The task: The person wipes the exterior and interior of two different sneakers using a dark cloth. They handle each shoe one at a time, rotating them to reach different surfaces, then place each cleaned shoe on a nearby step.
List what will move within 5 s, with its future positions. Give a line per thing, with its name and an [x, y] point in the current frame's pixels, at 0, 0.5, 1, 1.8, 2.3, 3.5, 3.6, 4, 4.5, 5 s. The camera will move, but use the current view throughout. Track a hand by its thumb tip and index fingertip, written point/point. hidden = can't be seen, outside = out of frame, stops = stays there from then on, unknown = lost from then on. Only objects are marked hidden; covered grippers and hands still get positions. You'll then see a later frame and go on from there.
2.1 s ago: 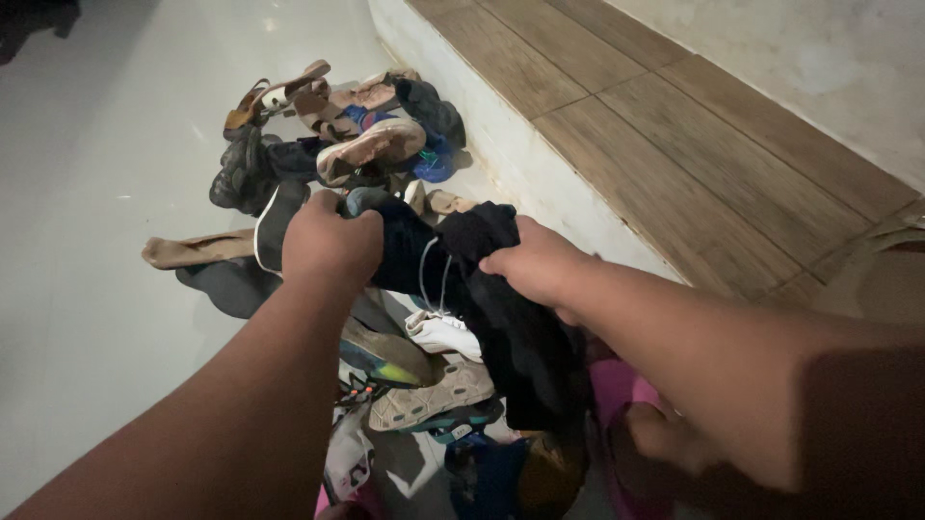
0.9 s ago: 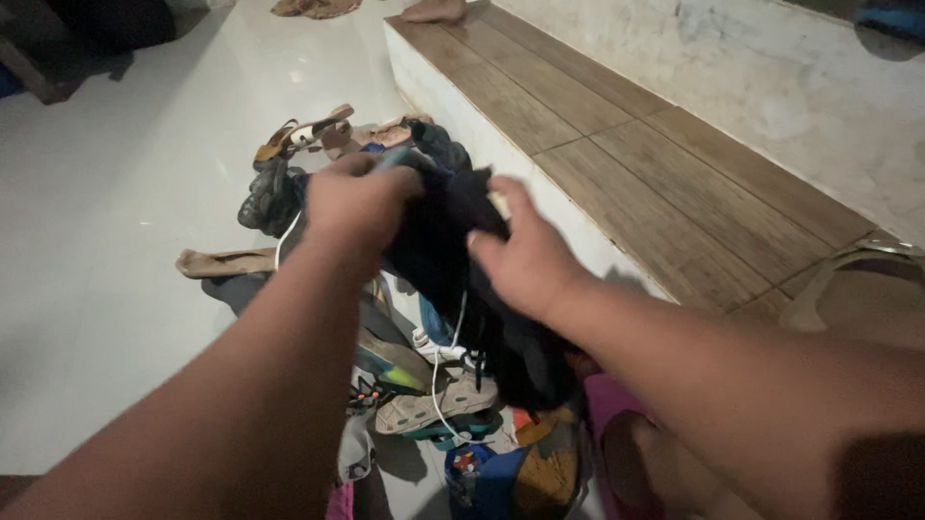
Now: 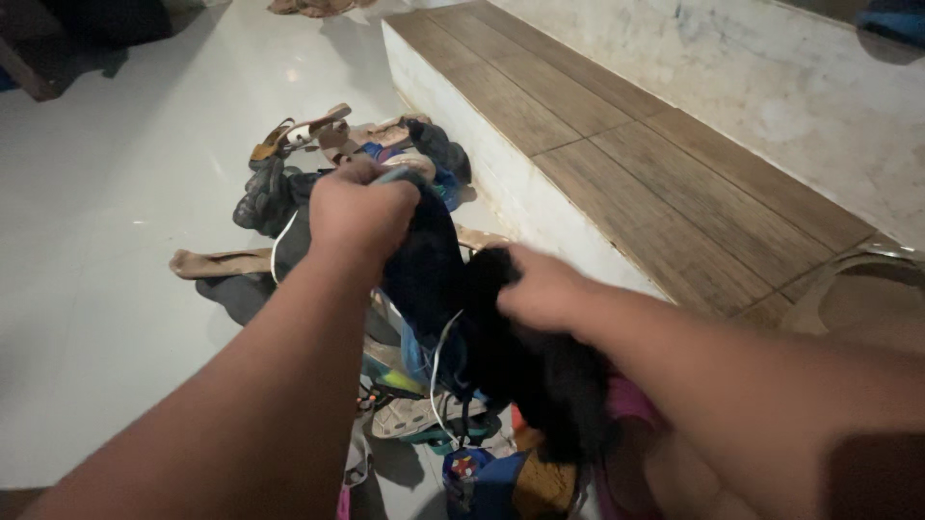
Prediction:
navy blue sneaker: [428, 282] [435, 287] [418, 290] [444, 314] [488, 250] [473, 211] [463, 210] [436, 199] [439, 239] [436, 209]
black cloth: [538, 361] [526, 353] [539, 301] [550, 359] [553, 342] [520, 322] [519, 325] [547, 222] [515, 283] [537, 222]
left hand: [406, 196]/[397, 172] [405, 186]/[406, 174] [366, 166]/[372, 159] [403, 170]/[413, 170] [427, 274]/[433, 255] [409, 211]/[440, 219] [419, 202]/[448, 224] [409, 211]/[422, 221] [418, 221]/[435, 231] [411, 198]/[427, 205]
right hand: [501, 294]/[500, 260] [481, 295]/[478, 229] [528, 228]/[532, 181] [469, 237]/[468, 240] [530, 200]/[538, 219] [502, 175]/[511, 186] [491, 172]/[498, 184] [537, 116]/[576, 74] [484, 216]/[520, 165] [505, 128]/[521, 93]

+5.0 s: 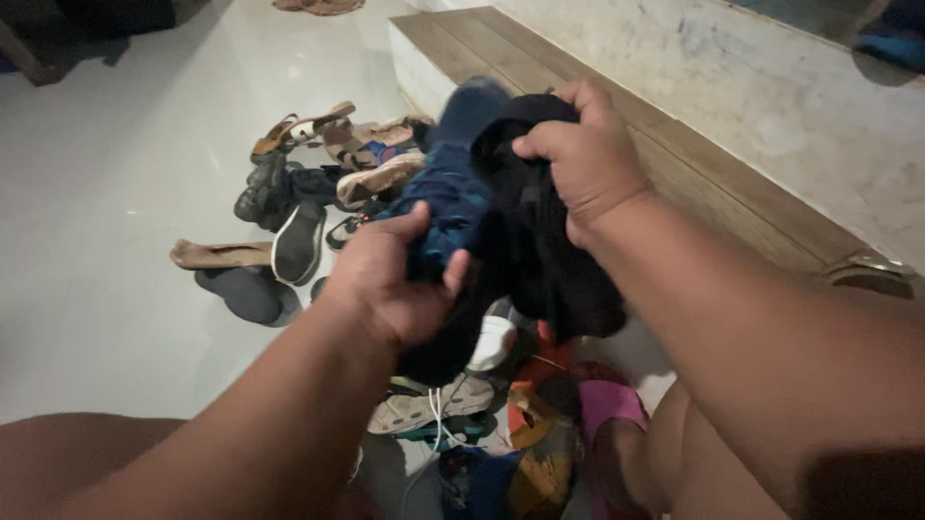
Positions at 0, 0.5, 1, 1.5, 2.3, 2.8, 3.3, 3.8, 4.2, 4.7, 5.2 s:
navy blue sneaker: [445, 214] [429, 210] [466, 180] [469, 224] [455, 252] [445, 241] [395, 212] [429, 274] [427, 302] [412, 248] [427, 209]
black cloth: [546, 231] [493, 313] [527, 248] [543, 236] [525, 315] [532, 267] [483, 330] [515, 320] [512, 312] [485, 346] [493, 299]
left hand: [421, 202]/[436, 209] [403, 202]/[421, 208] [431, 175]/[449, 175] [426, 193]/[442, 204] [416, 213]/[451, 230] [378, 198]/[409, 210] [327, 198]/[357, 203] [363, 234]/[387, 254] [375, 257]/[392, 282] [374, 234]/[380, 256] [386, 218]/[395, 232]
right hand: [520, 137]/[536, 103] [467, 223]/[492, 202] [506, 163]/[551, 114] [538, 155]/[579, 130] [500, 225]/[534, 198] [532, 181]/[567, 166] [460, 262]/[491, 222] [505, 236]/[540, 222] [511, 240]/[552, 223] [462, 290]/[484, 250] [489, 225]/[517, 197]

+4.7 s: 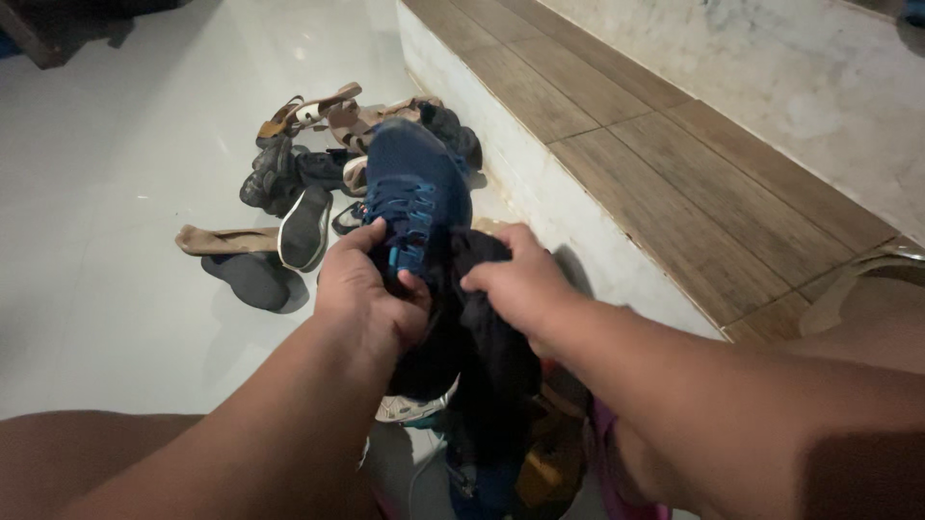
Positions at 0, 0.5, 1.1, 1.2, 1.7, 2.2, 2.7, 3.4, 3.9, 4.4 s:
navy blue sneaker: [416, 231] [432, 190] [459, 205] [458, 199] [449, 207] [402, 182] [467, 141] [472, 155] [490, 142] [481, 139]
black cloth: [491, 332] [500, 284] [545, 161] [525, 230] [522, 240] [476, 329] [461, 328] [460, 317] [469, 337] [469, 337]
left hand: [377, 216]/[383, 238] [389, 199]/[398, 214] [417, 203]/[417, 219] [416, 196]/[415, 213] [404, 203]/[415, 209] [367, 167]/[423, 169] [402, 161]/[440, 166] [417, 210]/[470, 188] [471, 227]/[496, 196] [486, 234]/[514, 230]
right hand: [468, 274]/[491, 233] [496, 207]/[526, 178] [544, 103]/[596, 51] [507, 157]/[541, 104] [513, 156]/[557, 109] [428, 229]/[425, 197] [430, 195]/[431, 177] [484, 208]/[510, 152] [461, 213]/[524, 138] [485, 214]/[514, 149]

